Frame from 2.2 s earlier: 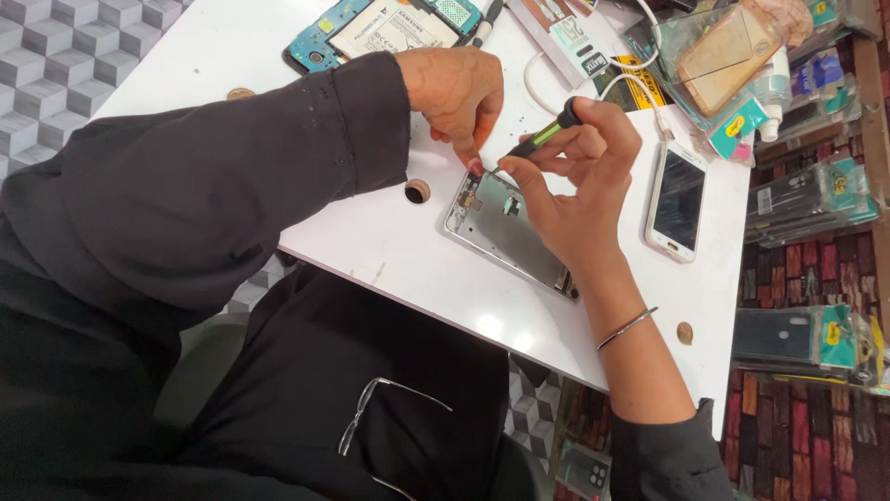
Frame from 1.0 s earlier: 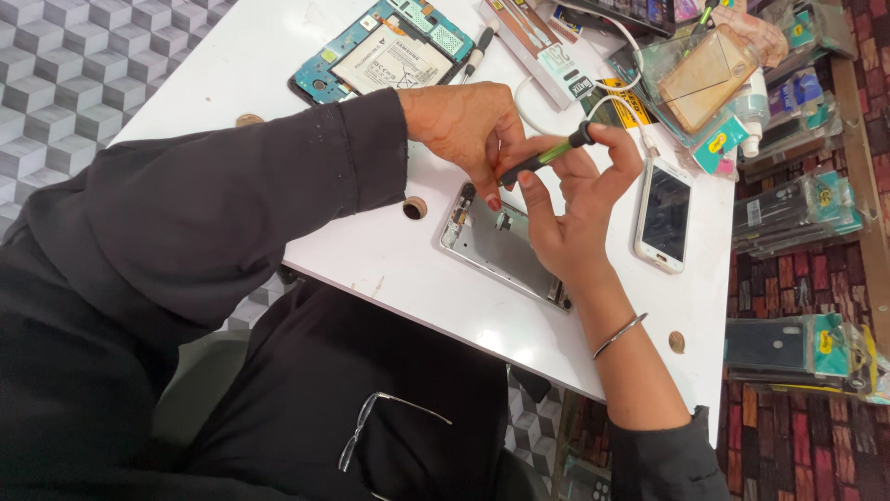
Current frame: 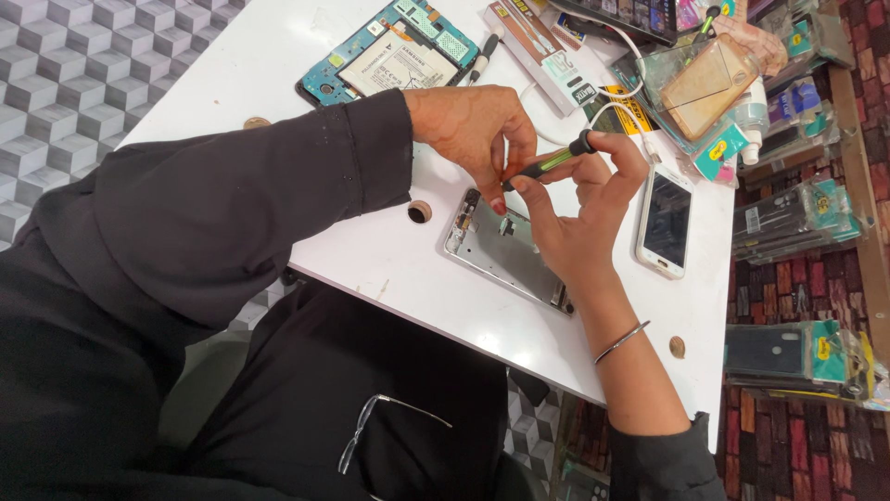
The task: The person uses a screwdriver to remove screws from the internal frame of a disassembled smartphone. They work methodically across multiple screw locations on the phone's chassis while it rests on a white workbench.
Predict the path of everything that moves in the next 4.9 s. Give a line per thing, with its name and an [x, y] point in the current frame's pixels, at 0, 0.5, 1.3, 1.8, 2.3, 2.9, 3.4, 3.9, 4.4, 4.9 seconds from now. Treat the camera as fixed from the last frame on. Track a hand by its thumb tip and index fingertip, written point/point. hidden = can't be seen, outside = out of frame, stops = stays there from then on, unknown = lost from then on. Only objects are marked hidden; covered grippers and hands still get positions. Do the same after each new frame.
green and black screwdriver: [548, 163] [542, 167] [539, 162] [541, 164] [550, 159] [600, 146] [593, 142] [594, 142] [591, 143] [564, 157]
left hand: [488, 207]/[509, 186] [486, 197]/[510, 185] [488, 192]/[533, 167] [475, 132]/[499, 129] [485, 120]/[496, 121] [497, 155]/[503, 150] [495, 149]/[503, 151] [504, 202]/[510, 207] [507, 204]/[511, 206] [482, 170]/[503, 173]
right hand: [524, 181]/[591, 140] [519, 178]/[580, 151] [521, 184]/[573, 151] [525, 187]/[577, 157] [513, 179]/[594, 135] [594, 140]/[658, 123] [585, 134]/[646, 114] [585, 133]/[650, 111] [582, 135]/[648, 111] [553, 154]/[609, 125]

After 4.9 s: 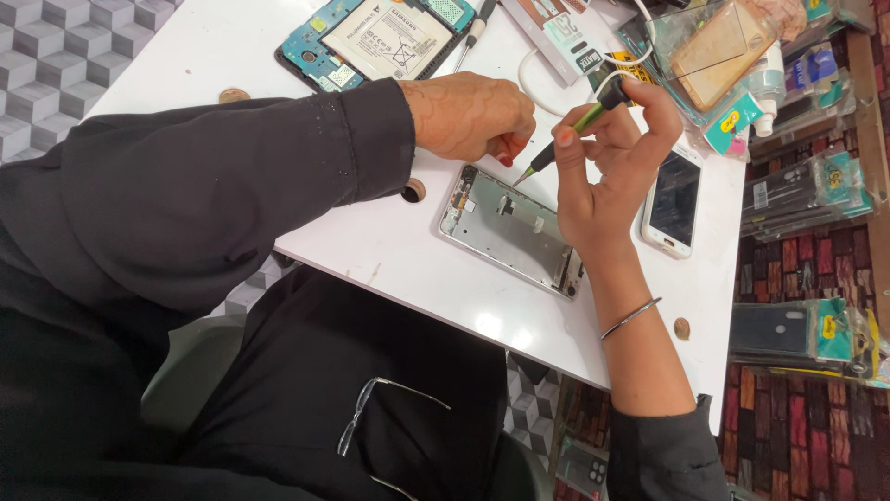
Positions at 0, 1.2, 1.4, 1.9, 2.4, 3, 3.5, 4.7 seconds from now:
left hand: [483, 147]/[505, 150] [481, 148]/[486, 154] [482, 147]/[489, 153] [486, 149]/[487, 154] [483, 147]/[488, 152] [496, 163]/[507, 166] [496, 186]/[502, 181] [496, 192]/[504, 185]

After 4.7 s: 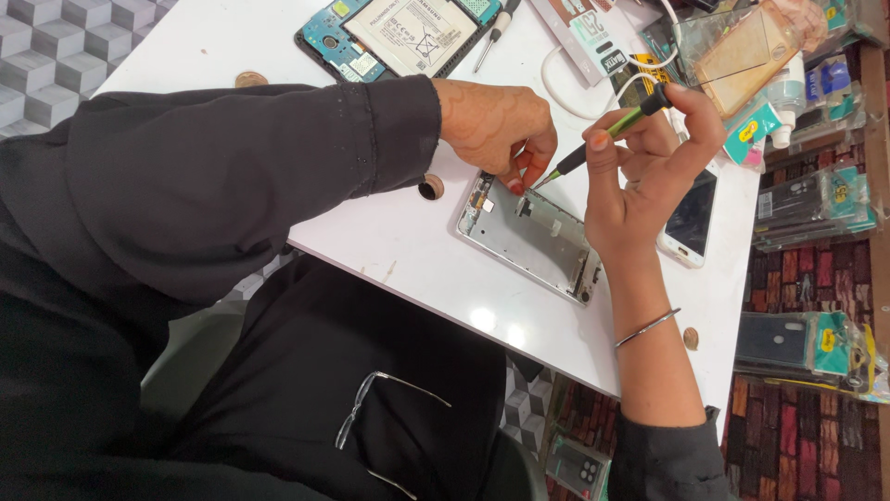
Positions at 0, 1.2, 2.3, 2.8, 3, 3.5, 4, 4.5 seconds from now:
green and black screwdriver: [602, 138] [594, 139] [603, 151] [596, 163] stops
left hand: [513, 192]/[521, 186] [513, 189]/[519, 184] [511, 191]/[523, 176] [533, 201]/[536, 183] [541, 198]/[551, 187] [533, 194]/[545, 183] [539, 201]/[546, 185] [533, 165]/[550, 163]
right hand: [593, 131]/[665, 105] [580, 134]/[650, 104] [594, 168]/[659, 132] [591, 179]/[657, 144] [568, 173]/[652, 135] [580, 163]/[650, 139] [588, 169]/[645, 148] [589, 173]/[653, 144]

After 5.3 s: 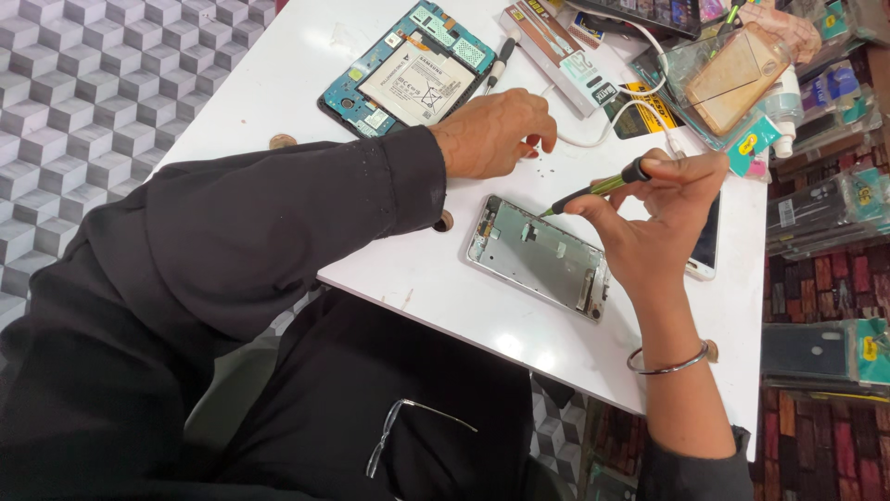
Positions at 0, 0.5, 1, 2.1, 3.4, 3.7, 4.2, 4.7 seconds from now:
green and black screwdriver: [598, 188] [576, 177] [577, 170] [587, 162] [624, 160] [616, 153] [596, 167] [589, 169]
left hand: [530, 157]/[541, 152] [532, 158]/[532, 159] [529, 170]/[536, 169] [553, 126]/[542, 129] [547, 154]/[576, 119] [547, 147]/[578, 108] [550, 154]/[582, 114] [551, 166]/[580, 123]
right hand: [575, 194]/[659, 167] [572, 178]/[622, 159] [574, 169]/[622, 145] [568, 150]/[633, 129] [610, 157]/[690, 123] [600, 145]/[614, 123] [562, 150]/[580, 146] [558, 155]/[572, 143]

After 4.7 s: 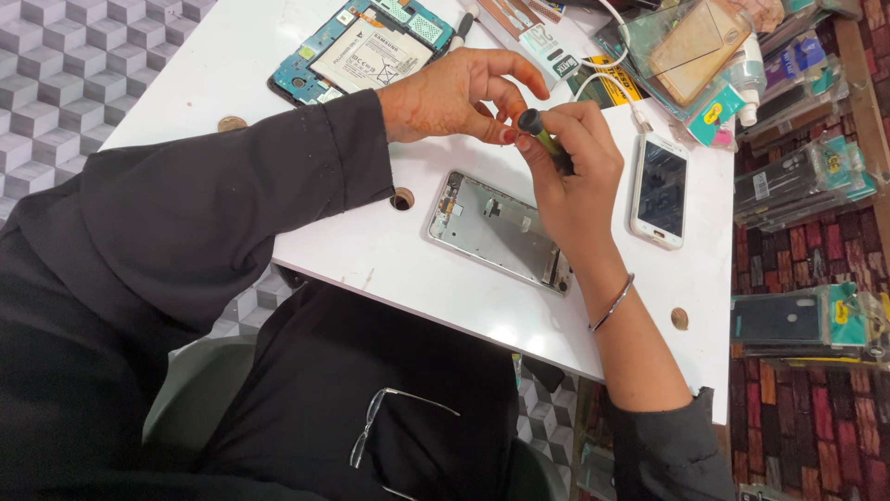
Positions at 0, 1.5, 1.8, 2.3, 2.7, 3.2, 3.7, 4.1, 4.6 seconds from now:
green and black screwdriver: [551, 146] [530, 188] [526, 192] [524, 198] [524, 199] [528, 196] stops
left hand: [515, 146]/[542, 100] [467, 206]/[461, 172] stops
right hand: [519, 133]/[533, 120] [538, 194]/[512, 183] [532, 194]/[513, 188] stops

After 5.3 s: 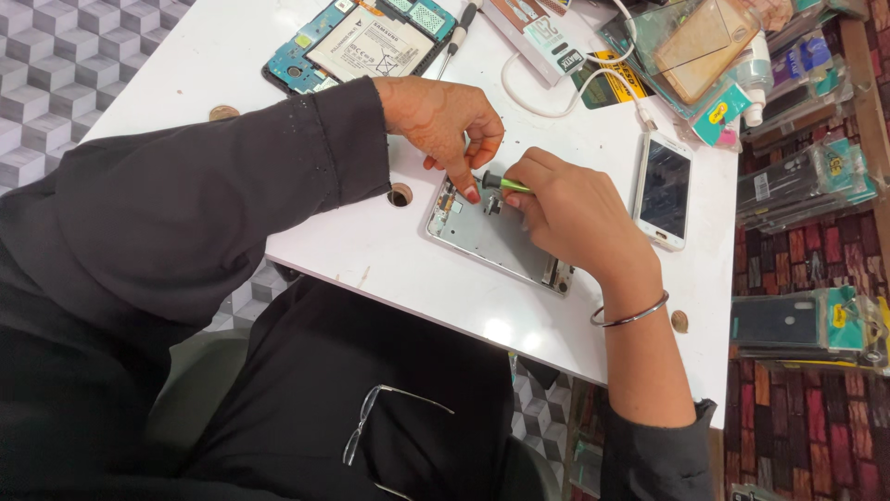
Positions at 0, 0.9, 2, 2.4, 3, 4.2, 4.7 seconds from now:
green and black screwdriver: [523, 188] [530, 184] [529, 186] [530, 186] [529, 188] [605, 119] [646, 116]
left hand: [467, 205]/[463, 170] [469, 209]/[465, 173] [472, 209]/[467, 174] [472, 209]/[466, 173] [472, 209]/[467, 174] [481, 219]/[509, 197] [486, 219]/[514, 203]
right hand: [512, 198]/[511, 188] [523, 196]/[519, 186] [518, 194]/[517, 183] [519, 195]/[518, 184] [521, 202]/[520, 186] [582, 113]/[587, 108] [635, 102]/[720, 81]

